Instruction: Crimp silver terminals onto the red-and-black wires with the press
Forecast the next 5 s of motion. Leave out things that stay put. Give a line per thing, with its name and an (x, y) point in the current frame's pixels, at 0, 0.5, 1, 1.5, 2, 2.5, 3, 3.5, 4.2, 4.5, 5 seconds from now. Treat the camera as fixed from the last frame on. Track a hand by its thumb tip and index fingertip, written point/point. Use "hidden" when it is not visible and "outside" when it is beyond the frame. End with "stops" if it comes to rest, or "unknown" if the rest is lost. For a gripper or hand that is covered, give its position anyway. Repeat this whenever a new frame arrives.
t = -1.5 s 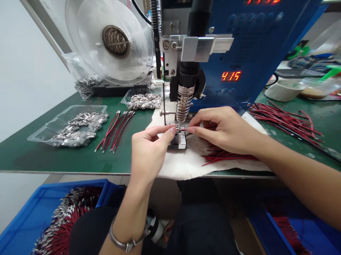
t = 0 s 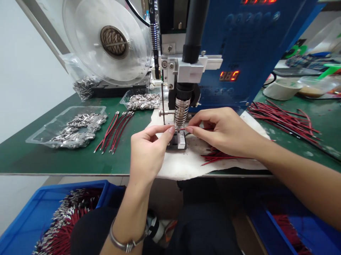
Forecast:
left hand: (175, 127)/(173, 128) (176, 128)/(174, 128) (177, 128)/(174, 127) (177, 127)/(174, 127) (177, 126)/(173, 129) (178, 127)/(174, 130) (180, 128)/(174, 131) (178, 126)/(173, 131) (169, 122)/(168, 136) (164, 120)/(166, 140) (163, 120)/(165, 142)

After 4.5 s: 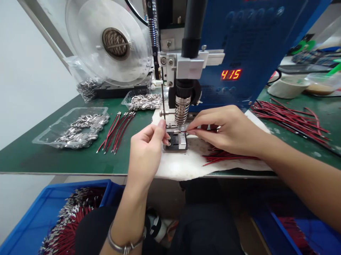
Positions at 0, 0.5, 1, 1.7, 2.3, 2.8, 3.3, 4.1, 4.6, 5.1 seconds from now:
red-and-black wire: (187, 131) (188, 131) (187, 131) (188, 131) (188, 137) (150, 157) (127, 121) hidden hidden hidden
left hand: (165, 120)/(167, 141) (164, 121)/(165, 142) (164, 123)/(166, 143) (165, 123)/(165, 143) (169, 137)/(176, 153) (157, 147)/(156, 152) (129, 125)/(122, 134) unknown
right hand: (192, 132)/(186, 136) (192, 131)/(186, 136) (191, 132)/(187, 135) (192, 132)/(187, 137) (196, 139)/(192, 146) (201, 150)/(196, 145) (239, 156)/(241, 154) (231, 137)/(223, 139) (236, 142)/(229, 146) (235, 143)/(230, 147)

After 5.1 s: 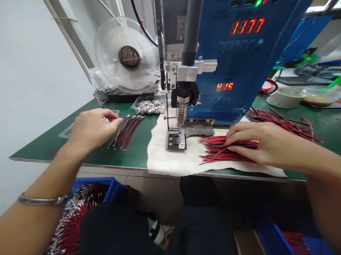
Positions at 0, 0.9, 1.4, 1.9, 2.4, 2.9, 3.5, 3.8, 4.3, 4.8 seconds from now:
red-and-black wire with silver terminals: hidden hidden (134, 124) (177, 149) (188, 158) (202, 140) (193, 131) stops
left hand: (125, 121)/(121, 123) (135, 127)/(131, 130) (133, 126)/(127, 130) (164, 160)/(166, 166) (178, 171)/(182, 182) (146, 123)/(150, 142) (151, 125)/(146, 145) stops
right hand: (229, 146)/(225, 150) (231, 143)/(225, 149) (228, 140)/(226, 145) (185, 162)/(183, 176) (183, 167)/(188, 184) (203, 143)/(208, 153) (193, 132)/(194, 137) stops

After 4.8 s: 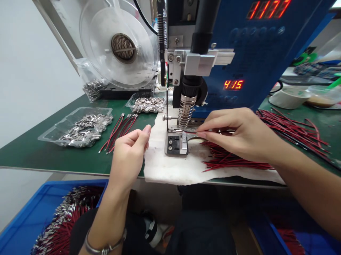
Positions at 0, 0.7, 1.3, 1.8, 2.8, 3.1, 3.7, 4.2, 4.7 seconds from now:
red-and-black wire with silver terminals: (196, 132) (196, 133) (197, 134) (196, 140) (195, 142) (195, 142) (195, 147) (195, 150) (213, 142)
left hand: (149, 128)/(141, 150) (149, 128)/(139, 150) (149, 129)/(139, 150) (149, 128)/(140, 150) (147, 129)/(139, 150) (148, 129)/(140, 150) (148, 128)/(139, 151) (148, 129)/(140, 150) (171, 142)/(154, 154)
right hand: (198, 135)/(195, 140) (200, 135)/(194, 140) (202, 135)/(195, 141) (204, 141)/(197, 148) (203, 142)/(197, 148) (202, 142)/(197, 150) (201, 146)/(198, 156) (201, 151)/(197, 160) (217, 140)/(215, 147)

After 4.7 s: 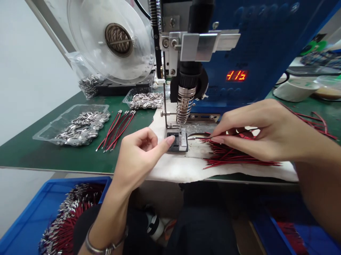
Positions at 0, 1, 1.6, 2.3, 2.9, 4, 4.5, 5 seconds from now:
red-and-black wire with silver terminals: (214, 138) (201, 134) (193, 138) (193, 138) (194, 129) (194, 128) (193, 127) (193, 131)
left hand: (169, 139)/(152, 152) (156, 127)/(158, 129) (154, 127)/(159, 132) (163, 135)/(161, 139) stops
right hand: (218, 136)/(216, 144) (209, 137)/(200, 140) (199, 139)/(194, 143) (198, 140)/(194, 143) (200, 129)/(194, 135) (201, 128)/(196, 133) (201, 128)/(195, 133) (200, 132)/(194, 136)

